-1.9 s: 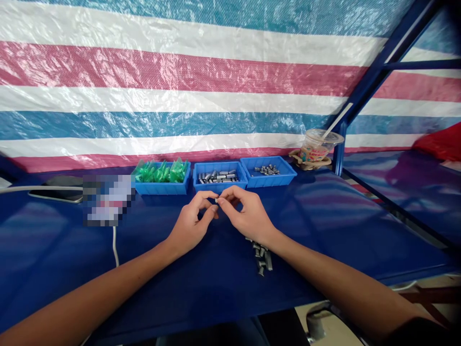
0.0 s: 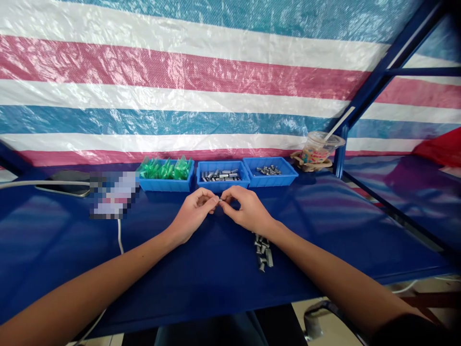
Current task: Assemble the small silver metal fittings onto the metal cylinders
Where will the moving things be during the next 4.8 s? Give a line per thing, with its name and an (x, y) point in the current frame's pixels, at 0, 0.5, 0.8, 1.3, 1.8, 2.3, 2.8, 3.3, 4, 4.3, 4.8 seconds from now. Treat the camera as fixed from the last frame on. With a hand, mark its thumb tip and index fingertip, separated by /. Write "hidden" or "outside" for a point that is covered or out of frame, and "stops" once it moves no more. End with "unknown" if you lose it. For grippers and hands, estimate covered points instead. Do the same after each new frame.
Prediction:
small silver metal fitting: hidden hidden hidden hidden hidden hidden (219, 201) (219, 201) (220, 200) (220, 198) (242, 174)
left hand: (220, 198)/(217, 200) (220, 201)/(216, 196) (218, 196)/(221, 203) (221, 202)/(223, 195) (227, 214)/(224, 217) (226, 215)/(223, 217) (225, 202)/(216, 211) (218, 199)/(220, 203) (218, 196)/(220, 208) (219, 201)/(223, 199) (225, 210)/(225, 199)
right hand: (223, 203)/(222, 203) (222, 202)/(222, 205) (225, 200)/(225, 201) (224, 198)/(223, 204) (243, 207)/(251, 206) (241, 205)/(234, 203) (226, 210)/(213, 202) (223, 204)/(218, 191) (223, 202)/(220, 203) (222, 195)/(222, 204) (247, 176)/(244, 173)

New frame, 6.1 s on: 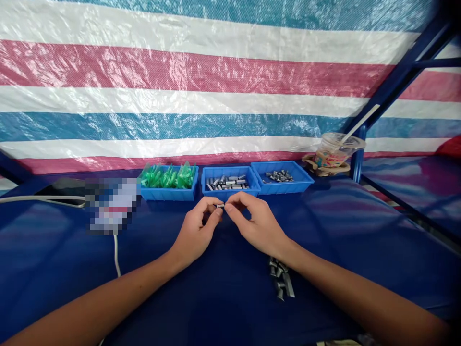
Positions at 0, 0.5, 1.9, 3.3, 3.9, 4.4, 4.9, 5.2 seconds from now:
blue tray of small metal fittings: (281, 177) (281, 177) (281, 177) (287, 176) (288, 184) (296, 193) stops
small silver metal fitting: (220, 206) (223, 209) (219, 218) (249, 242) stops
left hand: (221, 209)/(223, 207) (219, 206)/(224, 216) (219, 218)/(222, 217) (248, 244)/(255, 243) stops
right hand: (227, 206)/(226, 210) (227, 210)/(221, 211) (222, 217)/(222, 224) (262, 183)/(261, 177) (272, 190)/(274, 187) (262, 169)/(254, 169) (249, 182)/(238, 182) (253, 182)/(247, 181)

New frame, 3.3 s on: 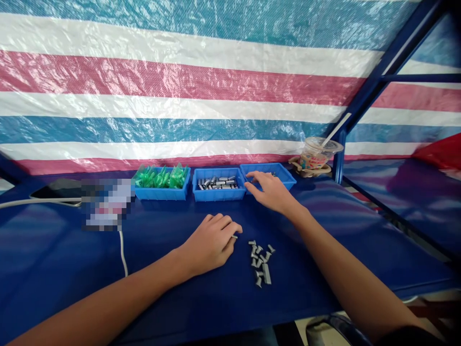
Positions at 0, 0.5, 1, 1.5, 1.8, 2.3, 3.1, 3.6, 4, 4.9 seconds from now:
blue tray of small metal fittings: (272, 177) (273, 184) (280, 192) (280, 192) (280, 192) (287, 193) (267, 182) (270, 181) (271, 184) (259, 177)
blue tray of metal cylinders: (218, 184) (218, 184) (218, 184) (218, 184) (218, 184) (218, 184) (218, 184) (216, 184) (224, 203) (215, 194)
left hand: (234, 238)/(240, 237) (233, 237)/(241, 237) (233, 237)/(240, 238) (233, 236)/(240, 238) (233, 237)/(240, 238) (233, 236)/(240, 238) (235, 237)/(245, 233) (212, 202)/(220, 194) (224, 231)/(237, 222) (212, 211)/(222, 200)
right hand: (249, 183)/(248, 178) (258, 189)/(261, 187) (250, 170)/(244, 170) (239, 182)/(229, 182) (243, 183)/(238, 181) (262, 173)/(268, 182) (276, 169)/(274, 167) (290, 168)/(286, 168) (286, 185)/(283, 180) (208, 172)/(204, 176)

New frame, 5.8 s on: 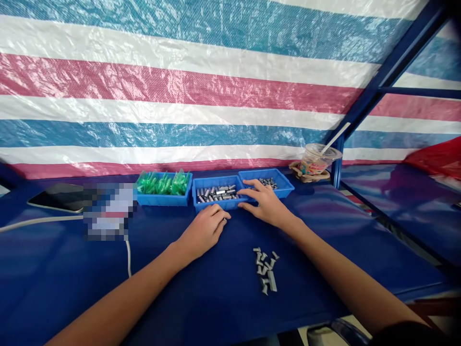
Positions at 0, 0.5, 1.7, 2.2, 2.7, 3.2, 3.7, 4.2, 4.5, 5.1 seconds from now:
small silver metal fitting: hidden hidden hidden (197, 206) (219, 222) (219, 221) (237, 202) hidden hidden hidden
left hand: (224, 219)/(230, 218) (204, 209)/(210, 206) (186, 199)/(188, 196) (199, 208)/(206, 198) (219, 227)/(223, 217) (217, 224)/(218, 222) (217, 229)/(217, 231) (218, 234)/(217, 241) (216, 235)/(216, 241) (218, 221)/(224, 229)
right hand: (239, 203)/(236, 194) (236, 199)/(236, 193) (233, 197)/(236, 192) (233, 197)/(234, 189) (221, 220)/(219, 224) (225, 222)/(222, 219) (244, 202)/(241, 199) (253, 250)/(252, 244) (242, 231)/(233, 233) (223, 223)/(215, 221)

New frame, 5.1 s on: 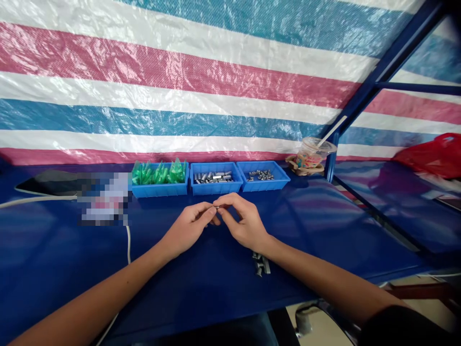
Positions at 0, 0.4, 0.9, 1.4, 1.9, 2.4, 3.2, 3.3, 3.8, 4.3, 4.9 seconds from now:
small silver metal fitting: (216, 207) (209, 200) (216, 207) (227, 194) hidden hidden hidden hidden hidden hidden hidden
small silver metal fitting: hidden hidden hidden hidden (252, 251) (219, 209) (220, 203) (219, 203) (218, 204) hidden hidden
left hand: (217, 208)/(222, 216) (207, 205)/(212, 200) (212, 206)/(214, 213) (214, 216)/(217, 203) (250, 253)/(249, 249) (217, 213)/(219, 211) (216, 206)/(218, 206) (215, 207)/(218, 206) (218, 204)/(219, 207) (206, 202)/(213, 198) (213, 208)/(219, 209)
right hand: (221, 210)/(214, 208) (214, 199)/(212, 208) (218, 210)/(213, 207) (234, 194)/(232, 194) (243, 187)/(242, 188) (225, 206)/(228, 218) (225, 205)/(219, 201) (224, 202)/(220, 204) (221, 206)/(220, 206) (215, 226)/(215, 218) (225, 212)/(216, 212)

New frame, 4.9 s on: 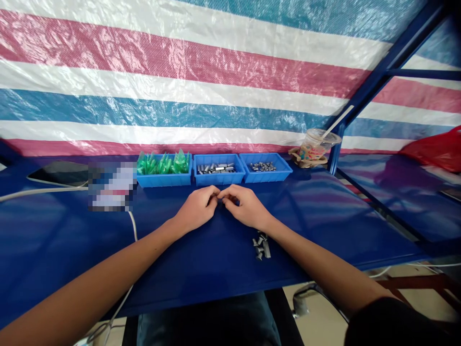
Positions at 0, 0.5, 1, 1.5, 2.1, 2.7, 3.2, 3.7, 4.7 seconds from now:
left hand: (216, 197)/(222, 198) (218, 201)/(222, 199) (220, 196)/(221, 196) (219, 192)/(222, 188) (220, 201)/(222, 204) (224, 197)/(222, 204) (220, 197)/(222, 196) (221, 192)/(224, 193) (229, 212)/(231, 210)
right hand: (227, 200)/(219, 200) (229, 196)/(229, 195) (228, 194)/(225, 192) (225, 192)/(223, 188) (256, 167)/(256, 164) (231, 200)/(227, 197) (227, 197)/(224, 190) (226, 193)/(225, 193) (264, 186)/(261, 181)

